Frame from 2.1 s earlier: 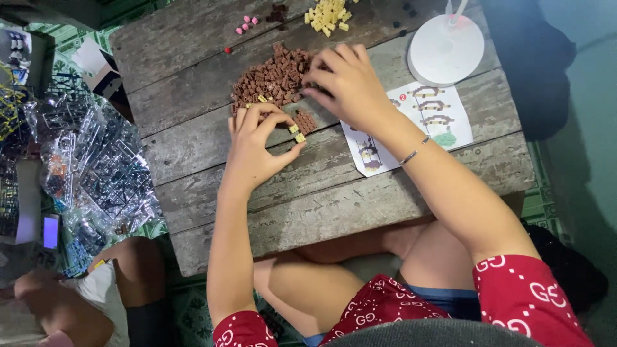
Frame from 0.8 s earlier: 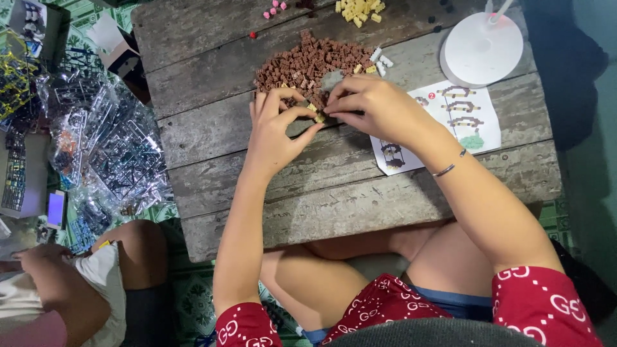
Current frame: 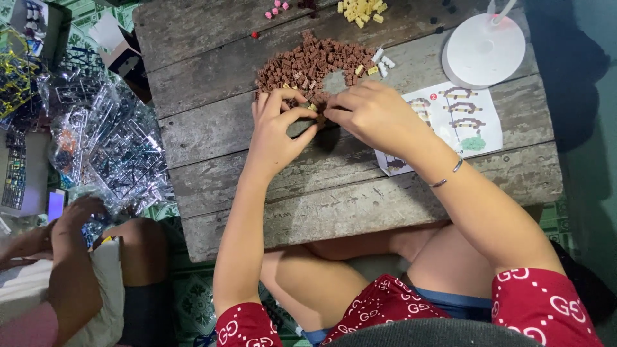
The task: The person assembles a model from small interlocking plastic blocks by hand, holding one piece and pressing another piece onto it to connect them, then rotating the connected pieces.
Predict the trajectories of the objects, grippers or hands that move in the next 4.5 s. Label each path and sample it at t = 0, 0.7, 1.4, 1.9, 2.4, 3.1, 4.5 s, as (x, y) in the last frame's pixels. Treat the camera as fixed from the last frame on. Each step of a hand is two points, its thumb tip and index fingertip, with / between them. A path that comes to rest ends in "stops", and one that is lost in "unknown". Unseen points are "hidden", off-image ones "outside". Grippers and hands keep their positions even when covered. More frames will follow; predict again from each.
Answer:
right hand: (334, 114)/(332, 114) (332, 113)/(333, 114) (348, 86)/(330, 69) (332, 95)/(331, 86) (342, 103)/(341, 98) (339, 112)/(335, 107) (331, 108)/(335, 110)

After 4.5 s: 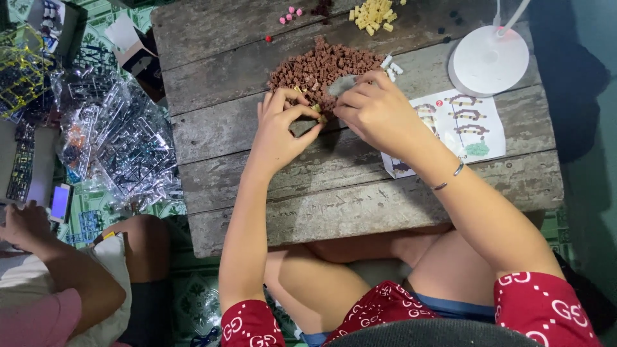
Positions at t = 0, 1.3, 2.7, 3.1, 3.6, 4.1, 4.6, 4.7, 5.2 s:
right hand: (338, 110)/(342, 112) (328, 106)/(337, 110) (337, 112)/(340, 112) (344, 110)/(344, 107) (337, 112)/(338, 111) (336, 114)/(337, 101) (336, 117)/(338, 103) (336, 116)/(338, 102) (336, 118)/(340, 98)

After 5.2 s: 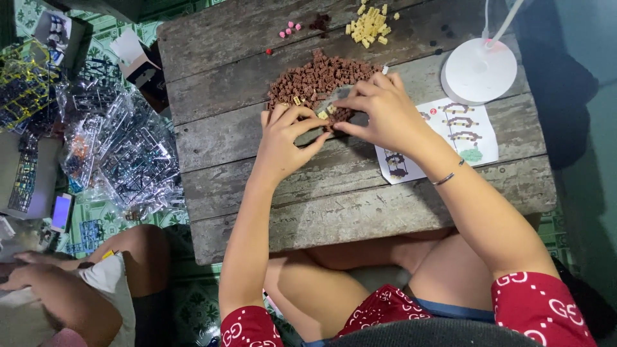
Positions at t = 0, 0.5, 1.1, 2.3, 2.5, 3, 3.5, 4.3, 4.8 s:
brown and yellow block assembly: (335, 118) (335, 117) (334, 116) (330, 114) (329, 114) (329, 115) (331, 128) stops
left hand: (323, 131)/(326, 126) (322, 129)/(326, 128) (324, 129)/(328, 128) (328, 130)/(330, 127) (329, 129)/(330, 128) (333, 128)/(332, 129) (331, 138)/(334, 117) (343, 142)/(327, 119) (328, 126)/(326, 105)
right hand: (336, 126)/(340, 106) (339, 129)/(341, 113) (342, 126)/(340, 112) (341, 118)/(336, 113) (340, 118)/(334, 114) (341, 119)/(334, 115) (347, 113)/(335, 107) (341, 129)/(345, 118) (343, 118)/(344, 111)

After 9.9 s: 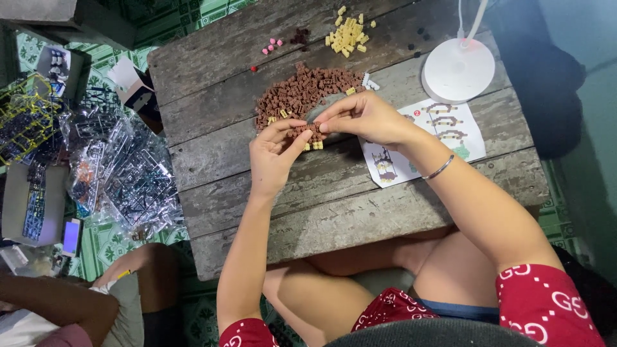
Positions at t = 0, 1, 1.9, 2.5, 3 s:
right hand: (324, 130)/(317, 120) (321, 117)/(314, 107) (319, 125)/(316, 113) stops

